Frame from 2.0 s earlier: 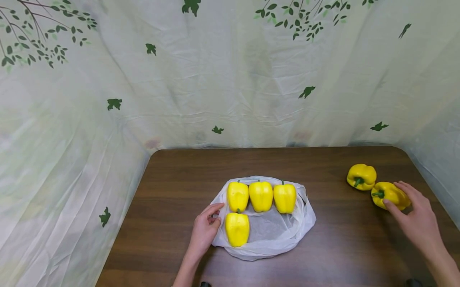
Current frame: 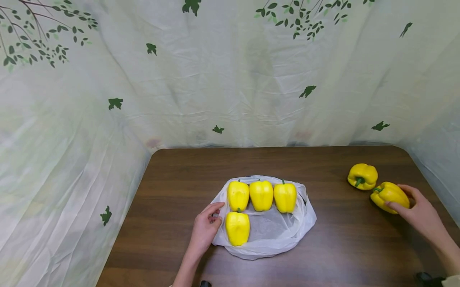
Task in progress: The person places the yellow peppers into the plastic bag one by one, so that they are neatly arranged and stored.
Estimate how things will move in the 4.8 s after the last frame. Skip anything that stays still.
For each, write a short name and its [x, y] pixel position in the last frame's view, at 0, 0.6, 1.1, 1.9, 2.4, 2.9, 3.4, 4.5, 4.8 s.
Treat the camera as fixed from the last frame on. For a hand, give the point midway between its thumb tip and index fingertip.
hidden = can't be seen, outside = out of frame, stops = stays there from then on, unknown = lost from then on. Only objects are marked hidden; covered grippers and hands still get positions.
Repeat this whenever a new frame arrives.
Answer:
yellow bell pepper: [390, 198] [392, 200] [393, 204] [385, 207] [374, 210] [363, 212] [354, 213] [341, 213] [337, 214]
right hand: [387, 192] [393, 197] [396, 199] [389, 202] [376, 207] [364, 209] [356, 209] [341, 206] [337, 207]

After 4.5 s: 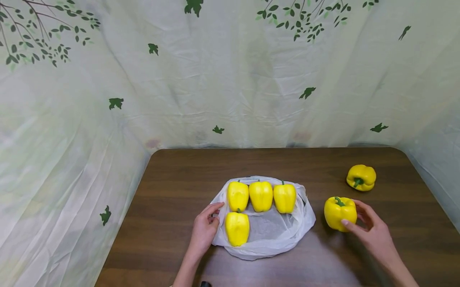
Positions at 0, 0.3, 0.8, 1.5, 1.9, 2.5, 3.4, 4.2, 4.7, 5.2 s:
yellow bell pepper: [340, 214] [336, 214] [330, 218] [319, 217] [312, 216] [303, 216] [287, 218] [277, 221] [273, 223] [268, 225]
right hand: [340, 207] [336, 208] [329, 211] [317, 211] [310, 211] [301, 210] [285, 213] [274, 217] [270, 219] [265, 221]

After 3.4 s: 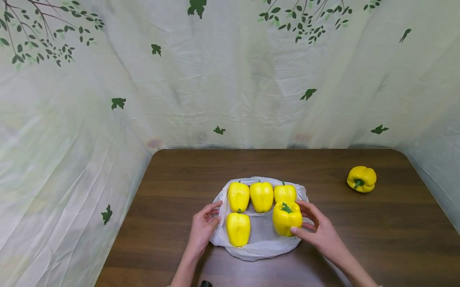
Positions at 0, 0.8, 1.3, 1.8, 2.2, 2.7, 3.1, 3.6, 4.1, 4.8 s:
yellow bell pepper: [287, 218] [277, 222] [273, 223] [269, 226] [265, 227] [263, 228] stops
right hand: [285, 213] [275, 218] [271, 220] [265, 221] [262, 222] [260, 223] [259, 222] [258, 222] [261, 221] [273, 221]

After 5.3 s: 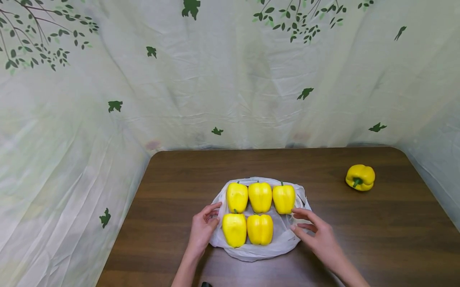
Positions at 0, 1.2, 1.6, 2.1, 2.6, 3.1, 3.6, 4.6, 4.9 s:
right hand: [284, 218] [314, 212] [324, 208] [335, 204] [342, 199] [350, 191] [359, 184] [360, 167] [354, 165]

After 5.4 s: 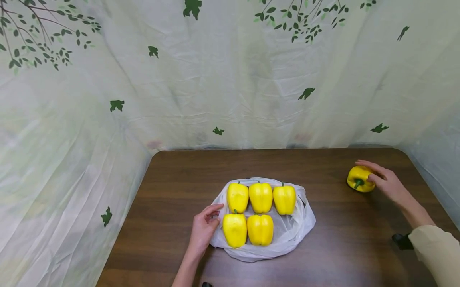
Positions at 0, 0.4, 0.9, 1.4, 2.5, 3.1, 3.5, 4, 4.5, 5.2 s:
yellow bell pepper: [361, 179] [361, 179] [361, 180] [362, 181] [361, 182] [362, 184] [365, 187] [364, 190] [357, 191] [352, 191]
right hand: [354, 168] [354, 170] [356, 174] [357, 176] [357, 178] [359, 181] [364, 184] [362, 188] [356, 189] [352, 190]

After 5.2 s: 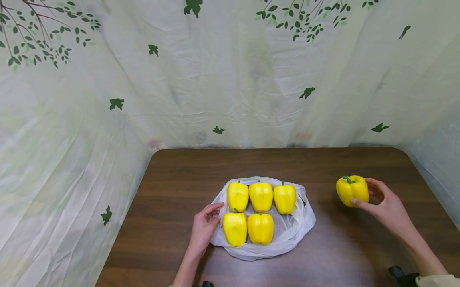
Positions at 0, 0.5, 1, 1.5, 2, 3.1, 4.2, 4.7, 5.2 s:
yellow bell pepper: [352, 191] [346, 195] [342, 201] [339, 205] [334, 208] [323, 215] [307, 220] [301, 221] [293, 222]
right hand: [353, 189] [347, 194] [342, 199] [337, 201] [332, 203] [320, 210] [303, 216] [297, 217] [289, 220]

